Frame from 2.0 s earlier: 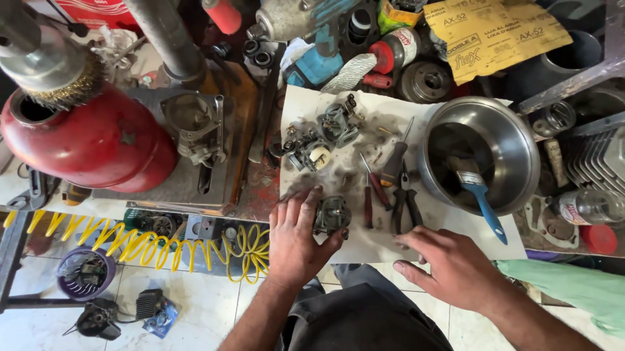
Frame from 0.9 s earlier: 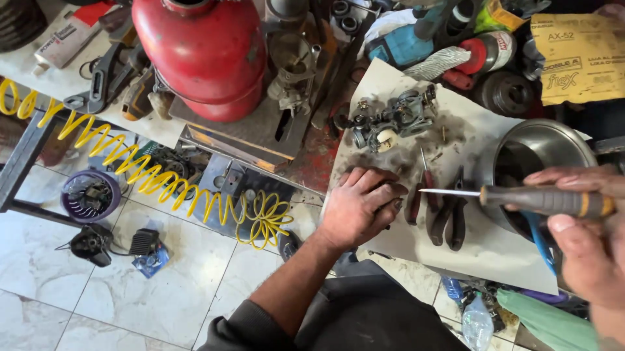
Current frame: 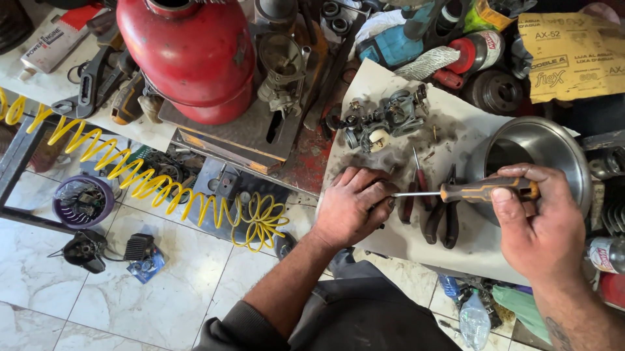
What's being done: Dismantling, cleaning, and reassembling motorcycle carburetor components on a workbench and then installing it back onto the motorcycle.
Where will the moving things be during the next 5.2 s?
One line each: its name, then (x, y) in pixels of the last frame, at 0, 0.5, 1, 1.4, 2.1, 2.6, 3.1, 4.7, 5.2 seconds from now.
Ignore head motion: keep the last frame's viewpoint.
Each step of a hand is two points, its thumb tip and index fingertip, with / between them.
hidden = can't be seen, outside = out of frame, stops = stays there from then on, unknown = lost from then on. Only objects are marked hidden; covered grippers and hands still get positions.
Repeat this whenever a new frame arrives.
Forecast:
grey and orange screwdriver: (467, 192) (468, 195) (465, 195) (464, 197) (450, 199) (458, 202) (464, 194) (468, 166) hidden
left hand: (386, 207)/(394, 189) (389, 204)/(390, 191) (387, 206)/(392, 192) (386, 206)/(391, 193) (387, 210)/(392, 195) (389, 209)/(394, 194) (397, 205)/(393, 184) (407, 345)/(405, 301) unknown
right hand: (498, 193)/(512, 177) (495, 190)/(512, 179) (484, 217)/(494, 182) (482, 206)/(494, 186) (489, 221)/(451, 187) (479, 224)/(459, 191) (470, 212)/(462, 178) (444, 195)/(458, 181) (415, 175)/(433, 168)

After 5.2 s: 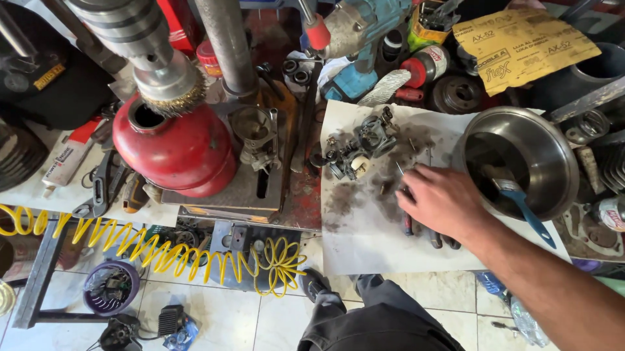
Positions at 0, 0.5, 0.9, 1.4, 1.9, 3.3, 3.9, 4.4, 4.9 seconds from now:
dark grey carburetor body: hidden hidden (388, 285) (367, 222) (362, 210) (353, 205) stops
silver carburetor body: (376, 134) (376, 134) (376, 134) (376, 134) (376, 134) (366, 266) (394, 135) (372, 135) (372, 135)
right hand: (399, 196)/(413, 185) (378, 190)/(391, 180) (392, 190)/(405, 181) (383, 195)/(390, 182) (388, 165)/(397, 143) (429, 232)/(432, 208) (402, 261)/(413, 236) (392, 249)/(406, 224) (413, 247)/(436, 210)

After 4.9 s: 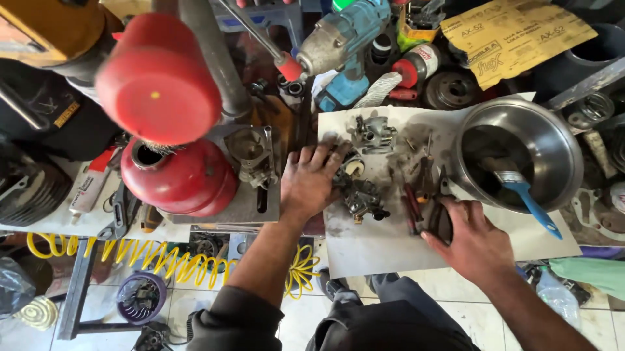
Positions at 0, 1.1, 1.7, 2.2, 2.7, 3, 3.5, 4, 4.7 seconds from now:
black-handled pliers: (441, 207) (433, 161) (419, 163) (408, 155) (401, 159) (405, 164) (426, 181) (437, 182) (476, 186)
carburetor with white float: (349, 166) (370, 159) (370, 159) (375, 154) (370, 154) (370, 157) (377, 176) (391, 175) (385, 215)
left hand: (339, 196)/(344, 144) (379, 181)/(341, 148) (390, 177)/(337, 151) (395, 175)/(346, 153) (389, 173)/(340, 154) (389, 175)/(340, 153) (388, 202)/(347, 163) (405, 205)/(360, 162) (378, 247)/(379, 196)
right hand: (426, 238)/(446, 200) (448, 190)/(460, 164) (432, 191)/(447, 172) (420, 185)/(435, 170) (413, 186)/(430, 166) (412, 192)/(427, 172) (437, 209)/(445, 181) (449, 210)/(458, 174) (472, 212)/(473, 186)

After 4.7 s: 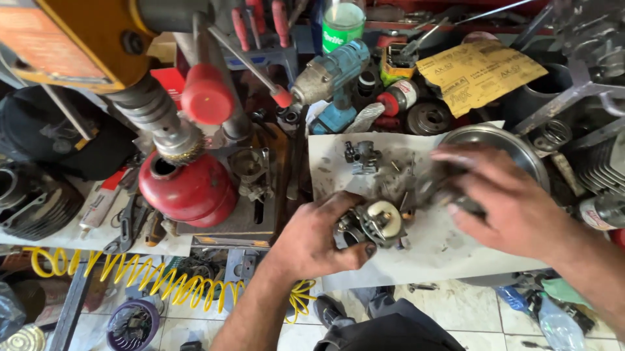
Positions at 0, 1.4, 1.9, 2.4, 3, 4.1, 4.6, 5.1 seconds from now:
dark grey carburetor body: hidden hidden hidden hidden hidden (358, 215) (365, 222) (366, 231)
black-handled pliers: (447, 193) (445, 230) stops
carburetor with white float: (371, 224) (365, 213) (362, 211) (357, 209) (355, 206) (326, 177) stops
small brass jet tube: hidden hidden hidden hidden hidden (461, 256) (420, 229) (394, 219)
left hand: (362, 248)/(362, 203) (375, 238)/(341, 209) (373, 234)/(339, 209) (370, 231)/(335, 205) (365, 227)/(334, 197) (362, 238)/(356, 199) (371, 238)/(346, 203) (380, 254)/(351, 207)
right hand: (448, 219)/(446, 194) (380, 209)/(383, 192) (385, 206)/(391, 194) (380, 205)/(378, 188) (376, 199)/(383, 184) (466, 265)/(462, 251) (430, 238)/(434, 225) (405, 227)/(401, 218)

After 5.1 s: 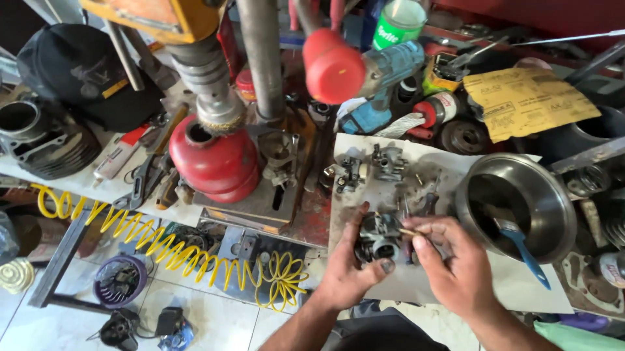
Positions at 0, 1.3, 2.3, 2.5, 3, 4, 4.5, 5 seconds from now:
dark grey carburetor body: (378, 238) (373, 225) (375, 234) stops
grey and orange screwdriver: (429, 203) (429, 203) (442, 222) (462, 215) (453, 219) (452, 216) stops
small brass jet tube: (410, 232) hidden hidden (388, 221) stops
left hand: (389, 265)/(367, 211) (382, 246)/(371, 196) (378, 249)/(378, 213) stops
right hand: (420, 244)/(418, 233) (475, 213)/(479, 203) (473, 236)/(467, 220) (501, 220)/(498, 207) (483, 226)/(481, 213) (473, 219)/(470, 199) (467, 211)/(467, 187) (472, 213)/(470, 190)

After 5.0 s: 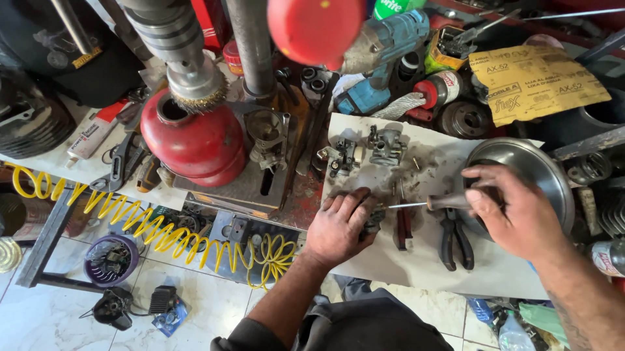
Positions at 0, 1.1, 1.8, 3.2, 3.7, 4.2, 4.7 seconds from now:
grey and orange screwdriver: (447, 202) (447, 197) (448, 205) (446, 241) (445, 241) (445, 232) (445, 238)
left hand: (372, 233)/(374, 198) (373, 233)/(373, 198) (373, 235)/(376, 201) (389, 225)/(383, 211) stops
right hand: (471, 199)/(470, 176) (469, 204)/(465, 176) (469, 199)/(466, 185) (446, 258)/(436, 227) (448, 260)/(437, 228) (453, 251)/(436, 223) (450, 256)/(433, 224)

